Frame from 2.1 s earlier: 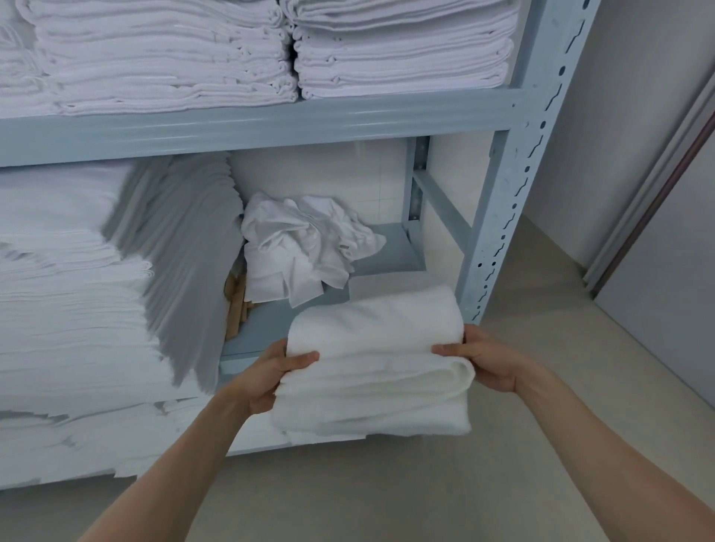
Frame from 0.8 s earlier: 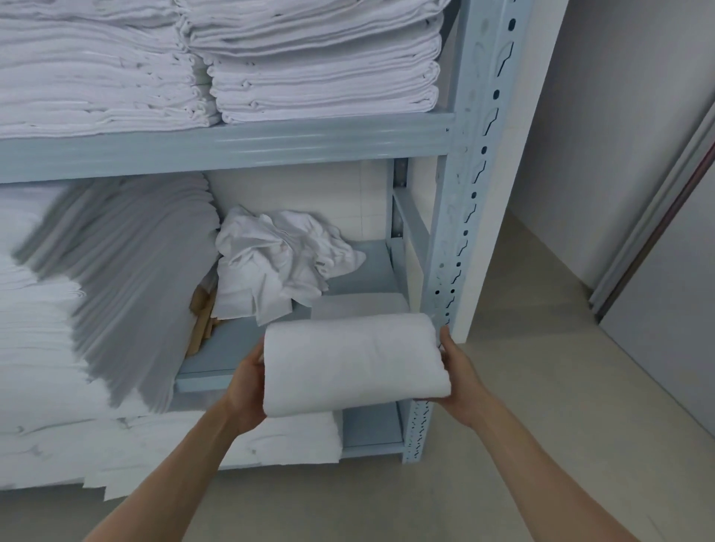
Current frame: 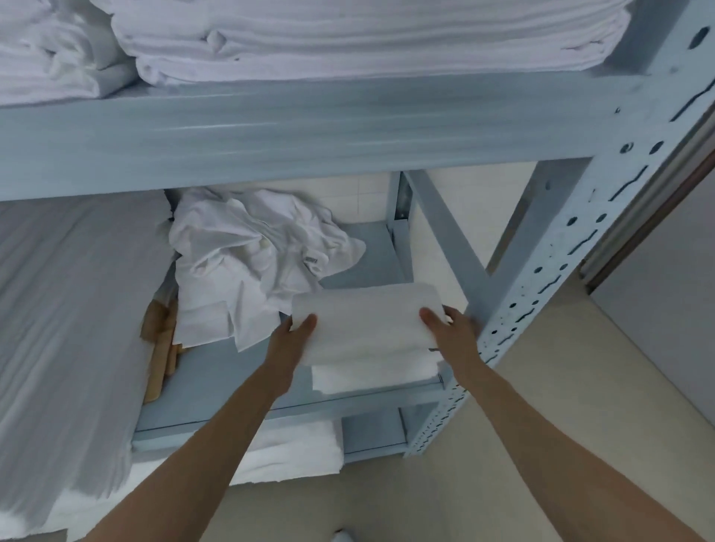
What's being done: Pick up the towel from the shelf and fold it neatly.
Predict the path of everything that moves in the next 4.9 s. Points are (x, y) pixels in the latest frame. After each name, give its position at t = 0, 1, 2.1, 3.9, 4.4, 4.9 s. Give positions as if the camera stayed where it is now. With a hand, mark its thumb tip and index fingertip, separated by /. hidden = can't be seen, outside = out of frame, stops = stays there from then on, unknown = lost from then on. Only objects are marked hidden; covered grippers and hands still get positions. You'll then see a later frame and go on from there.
white towel: (368, 321) (378, 342) (375, 328) stops
white towel: (285, 232) (285, 232) (285, 232) (273, 233) (203, 367) (183, 383)
left hand: (315, 318)/(314, 316) (366, 338)/(357, 308) (242, 296)/(262, 291) (268, 290)/(278, 292) unknown
right hand: (423, 308)/(434, 306) (387, 327)/(394, 303) (336, 269)/(322, 272) (320, 229)/(315, 222) (244, 391)/(224, 401) (183, 309)/(153, 324)

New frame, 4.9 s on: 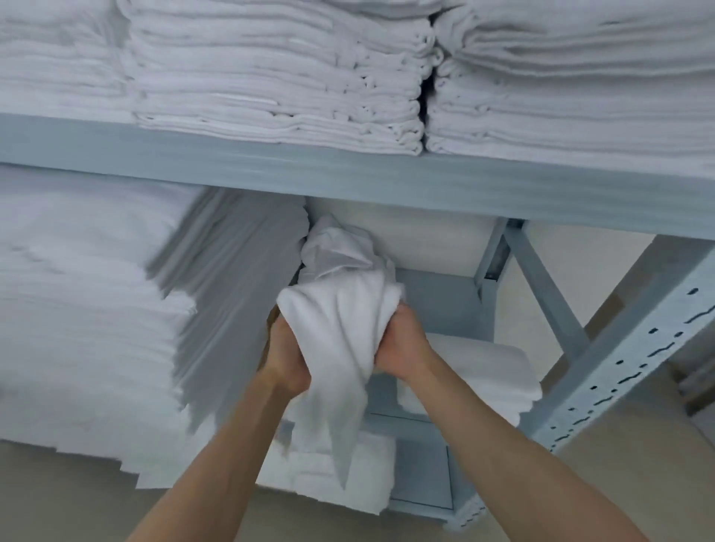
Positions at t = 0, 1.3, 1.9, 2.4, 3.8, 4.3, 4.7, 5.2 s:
white towel: (337, 346) outside outside outside outside outside outside outside
left hand: (305, 309)/(323, 302) (82, 504)/(91, 506) (88, 472)/(71, 487) (141, 453)/(107, 476) (252, 501)/(237, 493) (240, 490)/(215, 480) (221, 476)/(191, 492) (261, 533)/(237, 521)
right hand: (368, 288)/(348, 293) (452, 522)/(444, 515) outside/(526, 515) outside/(579, 519) outside outside outside outside

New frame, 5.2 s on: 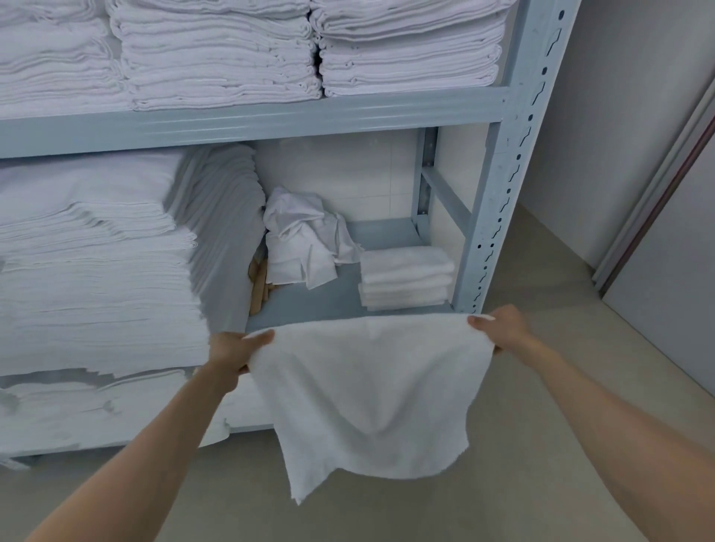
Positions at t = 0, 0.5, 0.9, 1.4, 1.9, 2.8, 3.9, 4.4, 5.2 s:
white towel: (371, 393) (395, 418) (397, 402) (420, 419) (463, 405) (452, 375) (443, 352) (426, 388) (386, 374)
left hand: (277, 337)/(261, 343) (374, 330)/(371, 345) (400, 326)/(407, 341) (421, 323)/(430, 334) (449, 332)/(454, 322) (410, 313)/(425, 311) (412, 356)/(399, 345) (415, 318)/(410, 327) (343, 321)/(316, 316)
right hand: (471, 324)/(486, 337) (387, 333)/(404, 345) (407, 339)/(403, 339) (425, 328)/(442, 339) (451, 317)/(471, 323) (496, 340)/(506, 332) (396, 264)/(434, 259) (455, 341)/(442, 368) (431, 318)/(441, 310)

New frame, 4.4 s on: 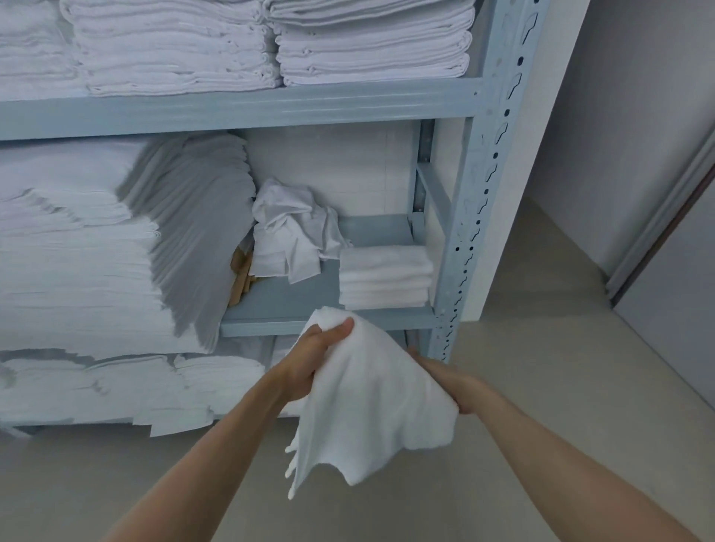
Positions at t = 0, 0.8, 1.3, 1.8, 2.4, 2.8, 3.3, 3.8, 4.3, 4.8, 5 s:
white towel: (366, 397) (325, 379) (325, 372) (301, 345) (303, 342) (322, 372) (309, 388) (276, 324) (271, 315) (319, 281) (350, 259)
left hand: (353, 323)/(353, 331) (285, 322)/(265, 314) (292, 368)/(293, 336) (264, 294)/(268, 285) (227, 295)/(268, 304) (277, 350)/(296, 348) (257, 364)/(272, 359) (216, 279)/(226, 262) (219, 318)/(225, 318) (258, 247)/(286, 262) (314, 249)/(318, 256)
right hand: (406, 348)/(395, 376) (379, 324)/(395, 315) (368, 360)/(373, 317) (377, 274)/(374, 282) (346, 325)/(336, 322) (378, 326)/(365, 333) (359, 374)/(356, 362) (356, 286)/(354, 263) (352, 307)/(346, 316) (373, 278)/(374, 278) (397, 262)/(396, 254)

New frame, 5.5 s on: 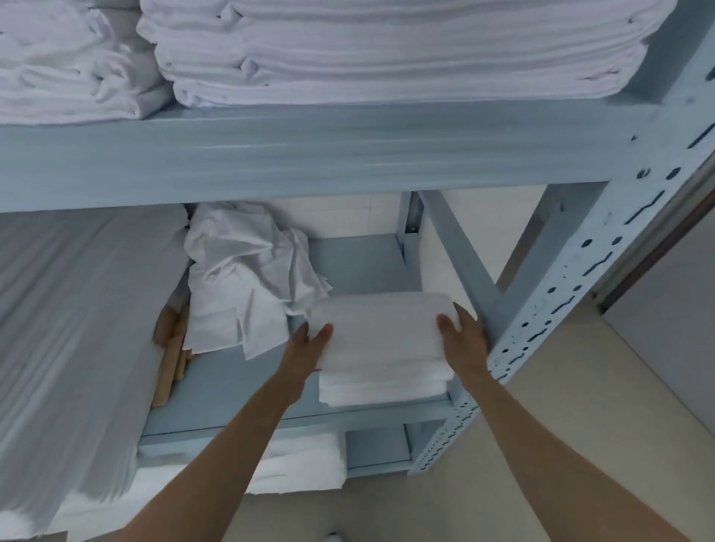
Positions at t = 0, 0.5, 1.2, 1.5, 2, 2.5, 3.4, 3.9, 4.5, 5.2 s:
white towel: (382, 330) (378, 342) (387, 346) (387, 346) (387, 346) (387, 346) (387, 346) (387, 346) (381, 336) (369, 336)
stack of folded white towels: (383, 381) (383, 381) (383, 381) (383, 381) (383, 381) (383, 381) (383, 381) (383, 381) (382, 365) (369, 366)
left hand: (331, 326)/(327, 323) (362, 325)/(361, 302) (360, 306)/(359, 281) (381, 370)/(386, 343) outside/(421, 513) outside (332, 541)/(369, 494) (329, 374)/(317, 355) (332, 334)/(318, 342) (322, 336)/(326, 354)
right hand: (441, 316)/(443, 307) (409, 313)/(409, 295) (416, 305)/(421, 289) (473, 355)/(453, 337) (685, 514)/(606, 480) outside (585, 468)/(544, 450) (448, 356)/(461, 328) (429, 322)/(428, 329) (420, 341)/(409, 352)

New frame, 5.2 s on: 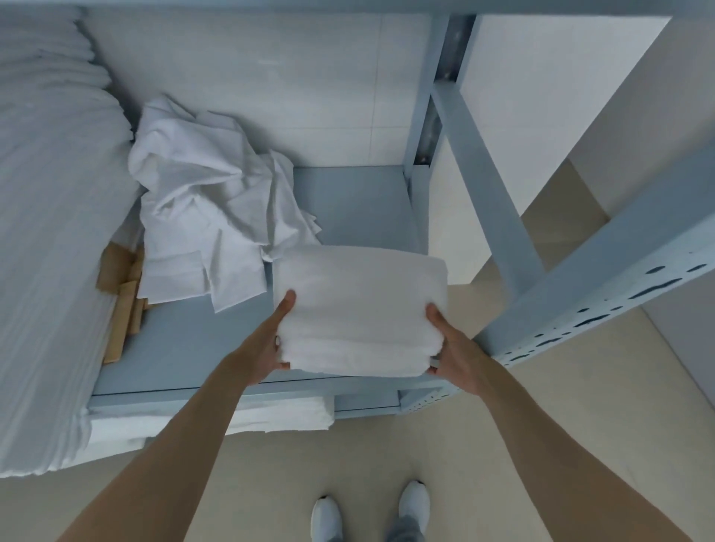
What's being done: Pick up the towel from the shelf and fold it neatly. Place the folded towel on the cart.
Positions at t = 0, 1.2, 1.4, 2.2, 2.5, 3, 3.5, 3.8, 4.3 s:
white towel: (360, 296) (335, 324) (351, 325) outside outside outside outside outside outside
stack of folded white towels: (359, 330) (334, 363) (348, 371) outside outside outside outside outside outside
left hand: (298, 296)/(307, 313) (264, 330)/(288, 333) (268, 333)/(295, 336) outside outside outside outside outside outside
right hand: (423, 307)/(408, 315) (407, 345)/(393, 338) (430, 357)/(410, 348) outside unknown

